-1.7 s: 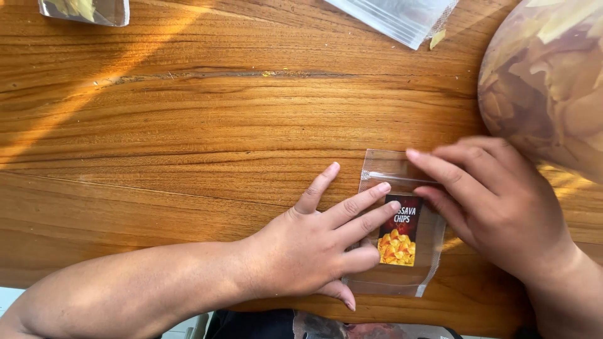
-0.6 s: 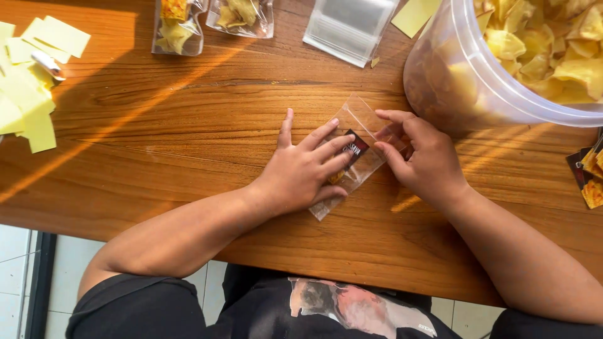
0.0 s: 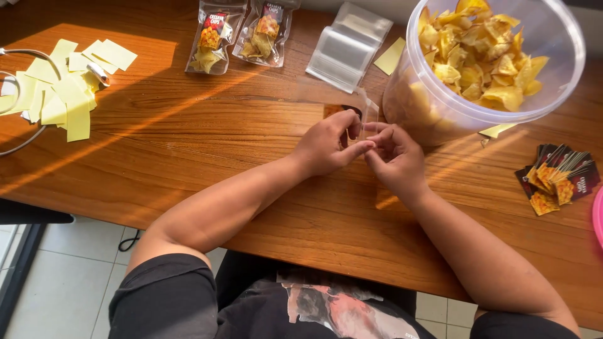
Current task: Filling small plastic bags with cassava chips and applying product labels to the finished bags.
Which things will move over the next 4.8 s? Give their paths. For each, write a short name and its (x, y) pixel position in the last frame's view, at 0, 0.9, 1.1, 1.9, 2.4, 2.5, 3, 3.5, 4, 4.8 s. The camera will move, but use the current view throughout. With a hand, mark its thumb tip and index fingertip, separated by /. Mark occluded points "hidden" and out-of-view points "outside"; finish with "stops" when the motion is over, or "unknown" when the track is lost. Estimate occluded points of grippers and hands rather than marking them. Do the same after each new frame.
clear zip bag with cassava chips label: (339, 113) (335, 103) (335, 104) (336, 108) (332, 113) (332, 112) (344, 104) (337, 108) (324, 110) (339, 110)
left hand: (370, 147)/(353, 135) (362, 130)/(356, 131) (361, 128)/(356, 130) (359, 136)/(350, 135) (359, 135)/(350, 140) (359, 132)/(350, 138) (352, 124)/(343, 131) (357, 134)/(348, 143) (355, 128)/(346, 133) (363, 145)/(353, 146)
right hand: (367, 144)/(372, 141) (364, 146)/(367, 118) (365, 147)/(368, 119) (361, 144)/(360, 150) (365, 137)/(376, 153) (366, 135)/(378, 152) (379, 128)/(390, 144) (373, 132)/(381, 149) (371, 149)/(363, 119) (365, 172)/(355, 123)

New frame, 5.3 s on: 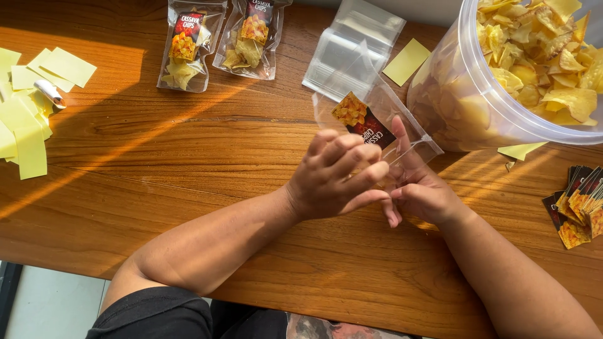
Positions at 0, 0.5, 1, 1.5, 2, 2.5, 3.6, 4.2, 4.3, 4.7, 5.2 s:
clear zip bag with cassava chips label: (369, 124) (362, 149) (352, 151) (357, 155) (355, 154) (361, 149) (364, 143) (365, 151) (363, 153) (371, 165) (358, 167)
left hand: (390, 192)/(384, 166) (365, 155)/(391, 134) (367, 165)/(390, 157) (373, 152)/(386, 146) (357, 133)/(382, 122) (348, 143)/(376, 109) (333, 144)/(352, 85) (358, 142)/(379, 111) (357, 138)/(377, 116) (381, 185)/(398, 146) (376, 191)/(374, 142)
right hand: (394, 195)/(396, 126) (379, 194)/(351, 166) (380, 201)/(361, 187) (373, 200)/(357, 165) (373, 197)/(355, 152) (373, 191)/(357, 140) (383, 191)/(365, 148) (372, 191)/(363, 148) (372, 191)/(362, 149) (372, 203)/(364, 170) (380, 212)/(366, 196)

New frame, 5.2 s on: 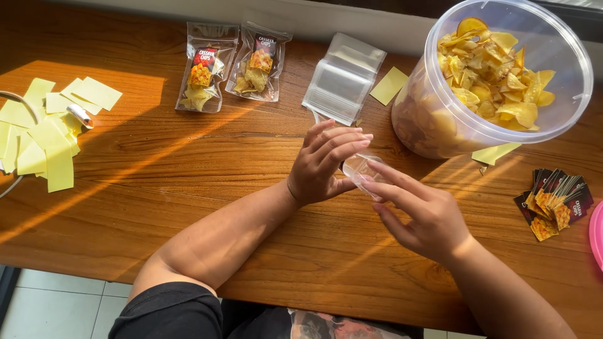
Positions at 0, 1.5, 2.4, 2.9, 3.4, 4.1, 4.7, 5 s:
clear zip bag with cassava chips label: (356, 166) (344, 171) (346, 154) (343, 154) (345, 152) (353, 161) (353, 167) (353, 167)
yellow cassava chip: hidden hidden (455, 73) (350, 153) (371, 139) hidden hidden hidden
left hand: (371, 187)/(368, 145) (361, 202)/(343, 139) (361, 179)/(333, 125) (360, 176)/(336, 129) (361, 175)/(335, 126) (363, 185)/(346, 135) (364, 192)/(351, 140) (363, 191)/(352, 140)
right hand: (376, 200)/(364, 186) (477, 62)/(470, 28) (452, 83)/(468, 65) (359, 156)/(364, 150) (378, 153)/(389, 160) (496, 90)/(493, 44) (489, 70)/(498, 47) (485, 72)/(495, 48)

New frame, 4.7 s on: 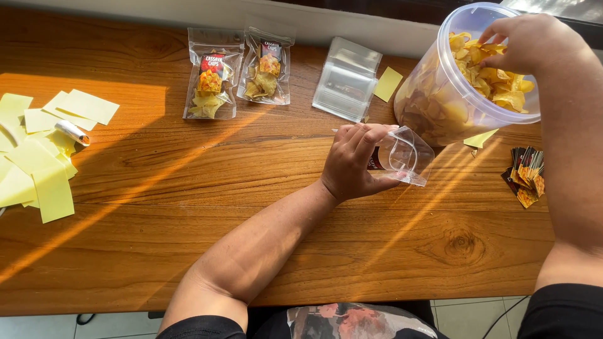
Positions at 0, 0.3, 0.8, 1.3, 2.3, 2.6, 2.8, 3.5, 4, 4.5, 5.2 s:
clear zip bag with cassava chips label: (396, 155) (396, 155) (397, 157) (396, 144) (381, 131) (380, 134) (380, 131) (380, 132) (383, 138) (356, 113) (366, 120)
large curled cassava chips: hidden hidden hidden (553, 34) (412, 106) (412, 113) (415, 118) (402, 125) (381, 141) (354, 124) (362, 125)
small chip fragment: hidden hidden hidden hidden hidden hidden hidden hidden hidden (387, 155) (415, 103)
left hand: (407, 177)/(392, 130) (407, 176)/(393, 130) (407, 179)/(393, 131) (406, 170)/(389, 120) (403, 151)/(370, 106) (399, 149)/(371, 107) (400, 151)/(372, 108) (400, 153)/(373, 109) (406, 158)/(379, 111) (378, 127)/(347, 90) (383, 138)/(354, 100)
right hand: (480, 64)/(484, 44) (478, 66)/(482, 45) (488, 49)/(502, 35) (558, 20)/(556, 13) (411, 105)/(431, 107) (418, 106)/(438, 112) (420, 114)/(439, 120) (413, 125)/(412, 111) (408, 133)/(399, 119) (398, 145)/(404, 136) (411, 107)/(422, 105)

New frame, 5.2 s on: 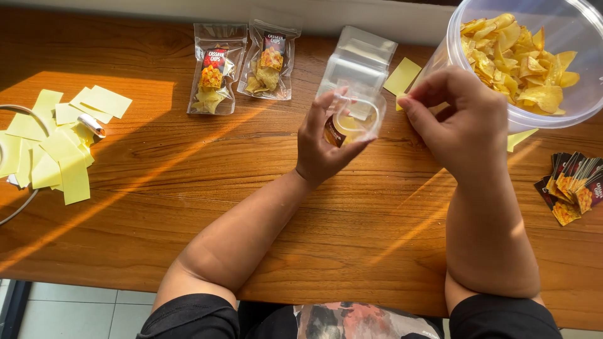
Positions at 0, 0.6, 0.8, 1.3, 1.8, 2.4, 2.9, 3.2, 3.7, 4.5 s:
clear zip bag with cassava chips label: (351, 119) (371, 142) (374, 144) (376, 149) (375, 146) (369, 135) (371, 135) (371, 138) (366, 137) (371, 148)
large curled cassava chips: (347, 124) (355, 140) (357, 138) hidden hidden hidden hidden hidden hidden hidden
small bunch of cassava chips: hidden hidden hidden hidden (561, 41) (415, 118) (388, 128) (374, 135) (363, 135) (361, 145)
left hand: (369, 138)/(339, 96) (387, 161)/(361, 114) (390, 164)/(366, 115) (388, 168)/(371, 121) (389, 164)/(368, 120) (386, 153)/(359, 108) (389, 157)/(360, 108) (389, 158)/(361, 109) (388, 164)/(365, 110) (383, 169)/(363, 115)
right hand: (400, 105)/(412, 103) (533, 63)/(562, 42) (522, 73)/(549, 47) (549, 69)/(544, 59) (556, 43)/(574, 23) (411, 122)/(421, 106) (398, 134)/(399, 109) (392, 131)/(394, 113) (374, 162)/(372, 140) (509, 62)/(532, 36)

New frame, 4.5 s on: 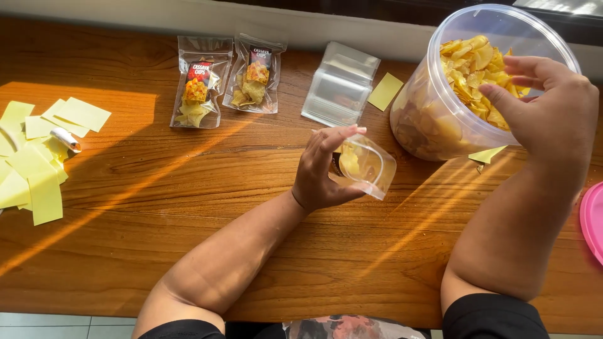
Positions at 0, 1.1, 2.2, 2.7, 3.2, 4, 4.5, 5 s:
clear zip bag with cassava chips label: (360, 165) (366, 170) (359, 164) (353, 162) (352, 157) (350, 134) (346, 136) (350, 144)
yellow cassava chip: hidden hidden (374, 169) (356, 163) (353, 159) (346, 129) (347, 132) (350, 142)
left hand: (371, 185)/(351, 132) (380, 194)/(359, 139) (377, 188)/(353, 130) (378, 187)/(356, 131) (375, 179)/(344, 121) (363, 161)/(339, 109) (349, 149)/(323, 101) (357, 157)/(327, 122)
right hand: (488, 82)/(508, 59) (472, 125)/(468, 121) (385, 157)/(390, 159) (370, 166)/(378, 170) (366, 155)/(376, 157) (354, 136)/(368, 77) (375, 122)/(362, 81) (365, 156)/(380, 118)

